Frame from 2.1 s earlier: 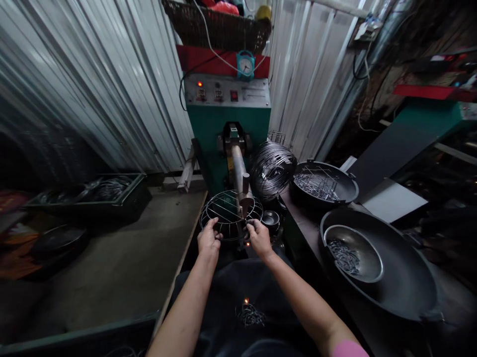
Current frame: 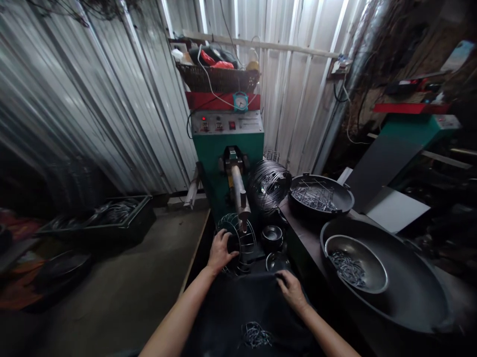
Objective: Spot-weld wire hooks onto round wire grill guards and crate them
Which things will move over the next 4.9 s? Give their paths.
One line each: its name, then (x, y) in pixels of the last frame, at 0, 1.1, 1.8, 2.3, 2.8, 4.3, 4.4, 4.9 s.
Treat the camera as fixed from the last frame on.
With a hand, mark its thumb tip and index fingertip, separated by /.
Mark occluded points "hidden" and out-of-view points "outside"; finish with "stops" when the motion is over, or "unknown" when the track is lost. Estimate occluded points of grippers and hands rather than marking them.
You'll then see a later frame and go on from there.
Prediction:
round wire grill guard with side struts: (236, 243) (246, 255) stops
left hand: (236, 252)/(232, 236) (248, 260)/(238, 247) (249, 252)/(238, 242) (246, 252)/(235, 242) (243, 244)/(236, 241) (240, 245)/(241, 246) stops
right hand: (279, 277)/(276, 275) (258, 256)/(256, 257) (253, 242)/(253, 244) (256, 248)/(255, 248) (253, 246)/(252, 247) (253, 243)/(251, 243) (253, 242)/(251, 243) (256, 251)/(255, 251)

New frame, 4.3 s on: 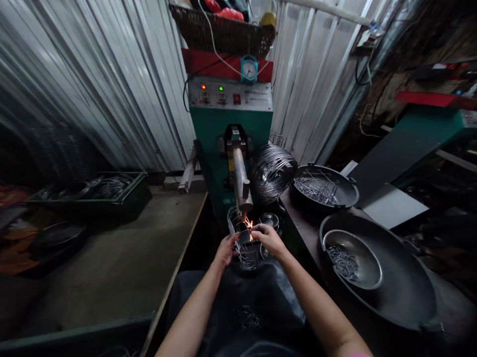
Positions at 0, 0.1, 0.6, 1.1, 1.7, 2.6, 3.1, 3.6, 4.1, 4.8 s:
left hand: (238, 232)/(238, 234) (239, 233)/(239, 234) (237, 232)/(238, 234) (235, 229)/(240, 233) (240, 248)/(239, 234) (241, 245)/(237, 229) (242, 246)/(235, 229) (241, 240)/(234, 225) (241, 238)/(234, 224) (241, 235)/(235, 226)
right hand: (252, 233)/(250, 233) (252, 232)/(250, 233) (254, 241)/(253, 241) (251, 236)/(250, 236) (256, 245)/(254, 245) (251, 232)/(251, 235) (255, 244)/(254, 244) (250, 231)/(250, 230) stops

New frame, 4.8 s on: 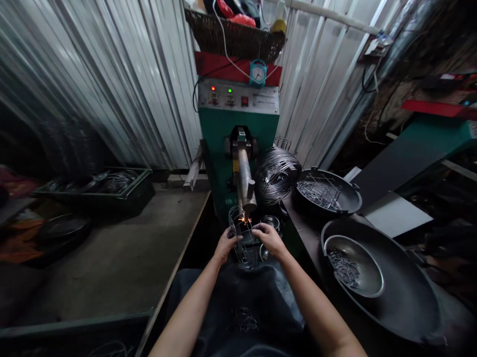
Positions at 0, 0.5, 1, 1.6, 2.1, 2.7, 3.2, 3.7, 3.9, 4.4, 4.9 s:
left hand: (242, 235)/(237, 226) (241, 237)/(239, 229) (239, 238)/(238, 237) (239, 234)/(240, 236) (237, 232)/(241, 234) (234, 238)/(233, 235) (243, 251)/(243, 240) (243, 249)/(243, 236) (241, 249)/(241, 235) (242, 247)/(240, 233) (243, 243)/(239, 229)
right hand: (251, 230)/(251, 231) (251, 230)/(252, 233) (258, 247)/(256, 247) (254, 238)/(254, 239) (254, 235)/(255, 237) (258, 248)/(257, 248) (257, 242)/(256, 243) (253, 229)/(252, 230) (253, 227)/(251, 229) (258, 246)/(257, 246) (259, 240)/(257, 238)

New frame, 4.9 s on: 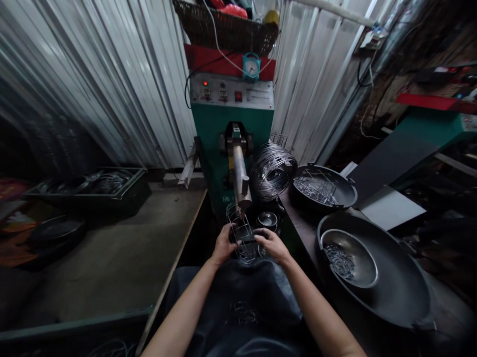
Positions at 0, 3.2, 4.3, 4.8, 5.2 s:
flat round wire grill guard: hidden (41, 334) (243, 308) (227, 302) (237, 286)
left hand: (240, 240)/(236, 225) outside (213, 276)/(217, 275) (195, 285)/(198, 278) (205, 277)/(205, 267)

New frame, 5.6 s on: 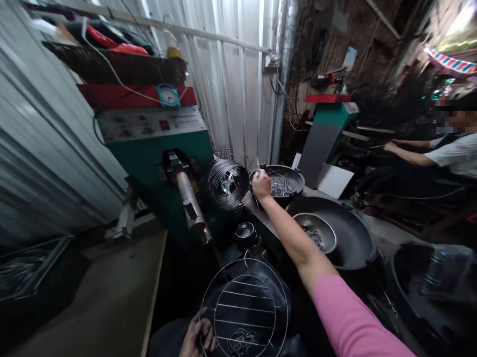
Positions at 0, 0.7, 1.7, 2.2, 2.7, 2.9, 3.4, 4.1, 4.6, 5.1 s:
flat round wire grill guard: (244, 310) (248, 312) (242, 302) (219, 295) (201, 307) (211, 305) (213, 278) (212, 254) stops
thin wire ring: (250, 193) (281, 219) (244, 297) (220, 290) (201, 299) (209, 296) (211, 269) (210, 247) (209, 245) (212, 244)
left hand: (202, 319)/(203, 305) (209, 315)/(209, 302) (203, 295)/(207, 296) (193, 285)/(198, 284) (188, 331)/(177, 306) (204, 316)/(200, 287) (205, 287)/(200, 287) (201, 263)/(201, 264) (200, 257)/(199, 258) (204, 261)/(200, 255)
right hand: (256, 172)/(255, 171) (304, 205)/(300, 204) (259, 270)/(255, 259) (236, 297)/(231, 292) (225, 295)/(222, 297) (225, 292)/(223, 292) (221, 258)/(221, 261) (216, 244)/(220, 248) (214, 239)/(217, 242) (225, 238)/(225, 235)

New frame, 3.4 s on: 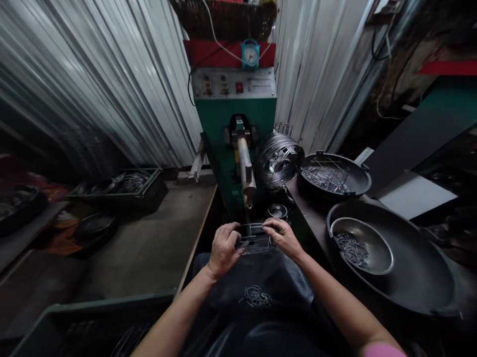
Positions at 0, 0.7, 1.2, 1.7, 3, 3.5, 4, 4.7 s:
flat round wire grill guard: (252, 240) (254, 220) (253, 219) (255, 220) (247, 231) (252, 235) (243, 236) (242, 225)
thin wire ring: (252, 232) (253, 214) (252, 212) (255, 212) (250, 225) (255, 227) (245, 228) (242, 219)
flat metal file: hidden hidden hidden hidden outside outside (427, 332) (266, 218)
left hand: (243, 243)/(240, 241) (242, 224)/(242, 224) (242, 219)/(242, 219) (246, 223)/(244, 217) (249, 235)/(242, 235) (252, 235)/(246, 237) (250, 236)/(241, 240) (246, 229)/(240, 229)
right hand: (263, 227)/(262, 229) (260, 214)/(262, 218) (259, 208)/(260, 213) (267, 212)/(267, 210) (373, 316)/(368, 306) (397, 328)/(395, 322) (420, 319)/(413, 319) (260, 223)/(261, 218)

